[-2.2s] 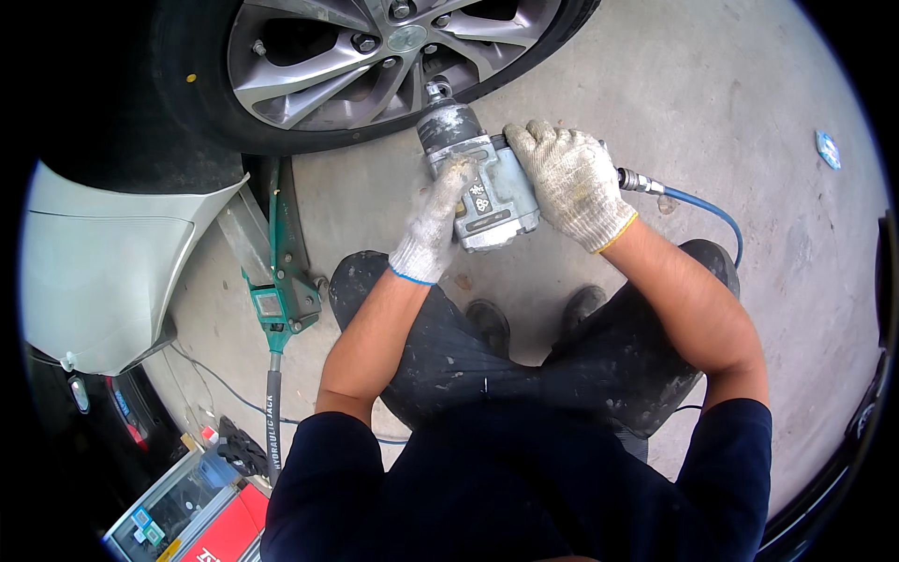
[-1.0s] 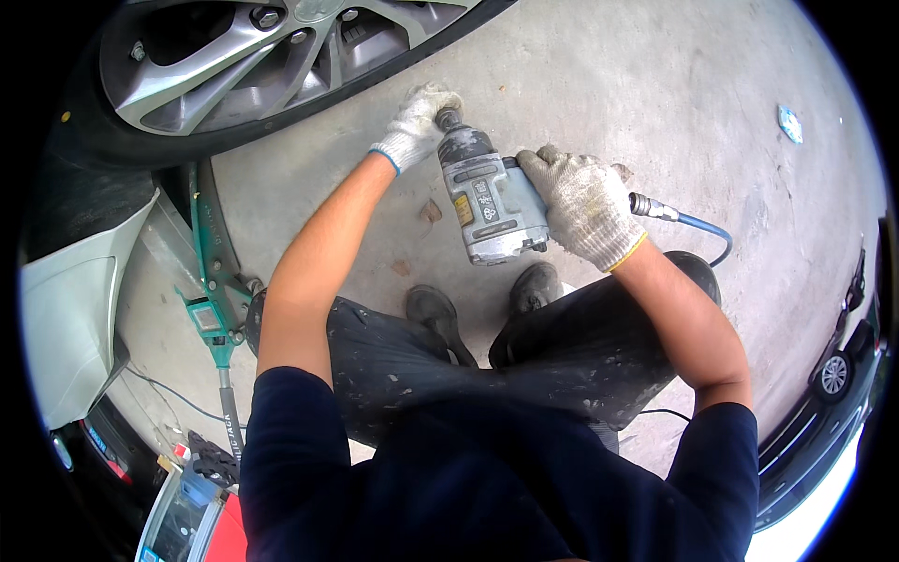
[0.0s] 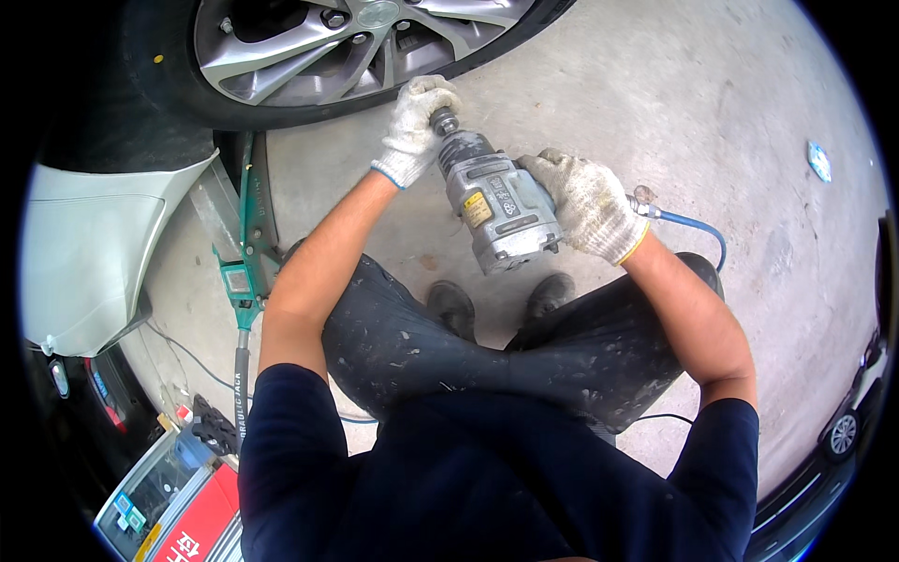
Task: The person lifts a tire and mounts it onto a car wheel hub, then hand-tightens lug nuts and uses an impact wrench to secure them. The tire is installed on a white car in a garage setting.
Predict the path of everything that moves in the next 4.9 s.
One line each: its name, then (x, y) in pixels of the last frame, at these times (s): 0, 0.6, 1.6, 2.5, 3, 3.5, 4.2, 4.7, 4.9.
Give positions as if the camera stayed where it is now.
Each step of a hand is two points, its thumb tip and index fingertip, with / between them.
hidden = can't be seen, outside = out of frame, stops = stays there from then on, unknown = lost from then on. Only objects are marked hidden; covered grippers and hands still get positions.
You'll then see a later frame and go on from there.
grey pneumatic impact wrench with blue hose: (497, 205) (449, 171) (402, 144) stops
dark metal impact socket: (442, 119) (394, 77) (369, 55) stops
left hand: (454, 121)/(456, 110) (399, 55)/(408, 52) (371, 45)/(393, 57) (365, 88)/(388, 85) (366, 83)/(390, 85) stops
right hand: (539, 201)/(524, 167) (482, 184)/(475, 141) (460, 135)/(449, 115) (461, 120)/(457, 107) (466, 124)/(461, 112) (464, 127)/(459, 112) (462, 131)/(456, 115) (456, 125)/(452, 115) (458, 122)/(450, 104)

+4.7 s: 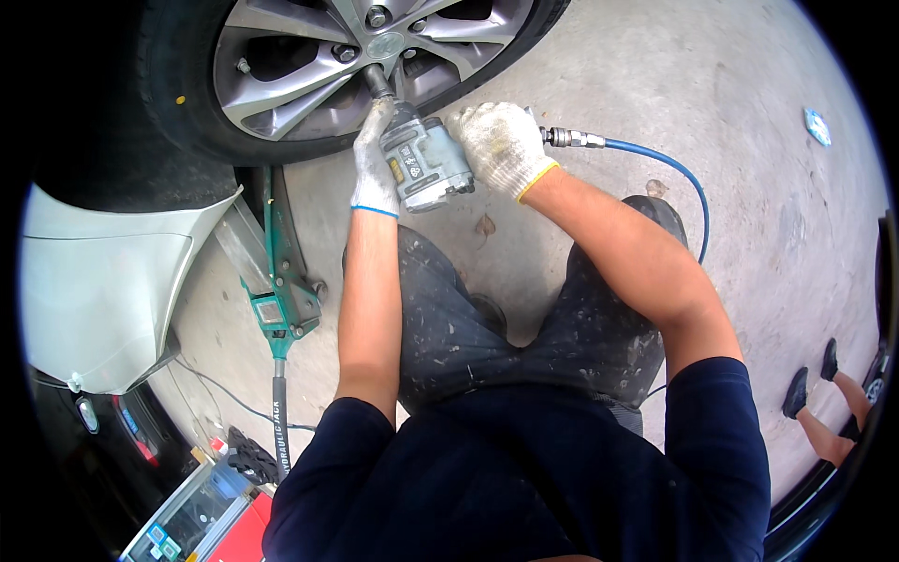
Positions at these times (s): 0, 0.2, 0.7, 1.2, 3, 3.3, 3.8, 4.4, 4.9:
grey pneumatic impact wrench with blue hose: (424, 159) (425, 157) (481, 175) (499, 126) (481, 121) (482, 122) (479, 122) (476, 119) (480, 172)
dark metal impact socket: (377, 81) (378, 80) (419, 75) (429, 40) (436, 36) (437, 33) (433, 32) (429, 33) (429, 78)
left hand: (382, 103)/(400, 106) (383, 102)/(401, 105) (435, 107)/(457, 114) (451, 61)/(475, 72) (445, 56)/(459, 60) (447, 53)/(460, 58) (445, 55)/(458, 60) (443, 54)/(452, 59) (444, 107)/(461, 111)
right hand: (471, 139)/(466, 131) (473, 137)/(463, 121) (528, 158)/(516, 129) (550, 106)/(531, 75) (533, 104)/(527, 92) (533, 109)/(525, 89) (529, 107)/(522, 91) (528, 106)/(522, 92) (525, 157)/(517, 139)

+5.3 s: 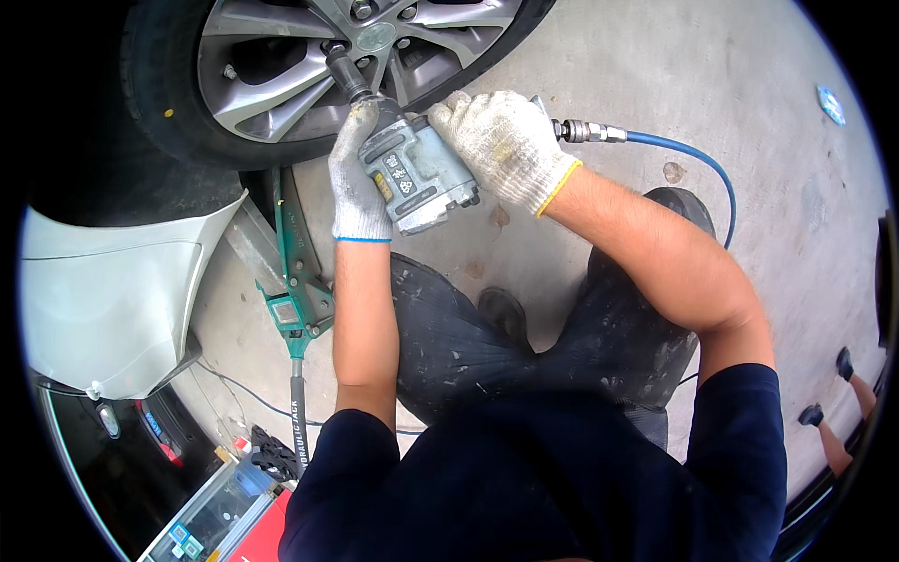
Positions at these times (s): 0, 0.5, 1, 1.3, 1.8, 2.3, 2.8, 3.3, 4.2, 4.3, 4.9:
grey pneumatic impact wrench with blue hose: (416, 169) (417, 161) (415, 153) (418, 151) (418, 154) (416, 154) (414, 154) (414, 151) (496, 156) (491, 150) (484, 141)
dark metal impact socket: (348, 74) (345, 64) (346, 63) (347, 63) (346, 63) (345, 62) (344, 61) (342, 60) (429, 66) (428, 67) (417, 64)
left hand: (366, 106)/(385, 100) (356, 99)/(383, 98) (357, 93)/(383, 91) (361, 88)/(385, 87) (361, 89)/(384, 86) (357, 89)/(379, 84) (353, 87)/(377, 82) (355, 85)/(377, 82) (463, 97)/(467, 97) (455, 91)/(464, 94) (442, 84)/(456, 89)
right hand: (471, 139)/(458, 117) (473, 142)/(453, 110) (472, 125)/(458, 108) (475, 121)/(469, 107) (475, 126)/(472, 116) (470, 123)/(468, 113) (471, 124)/(467, 115) (471, 123)/(463, 109) (540, 137)/(531, 118) (540, 130)/(524, 109) (531, 120)/(518, 102)

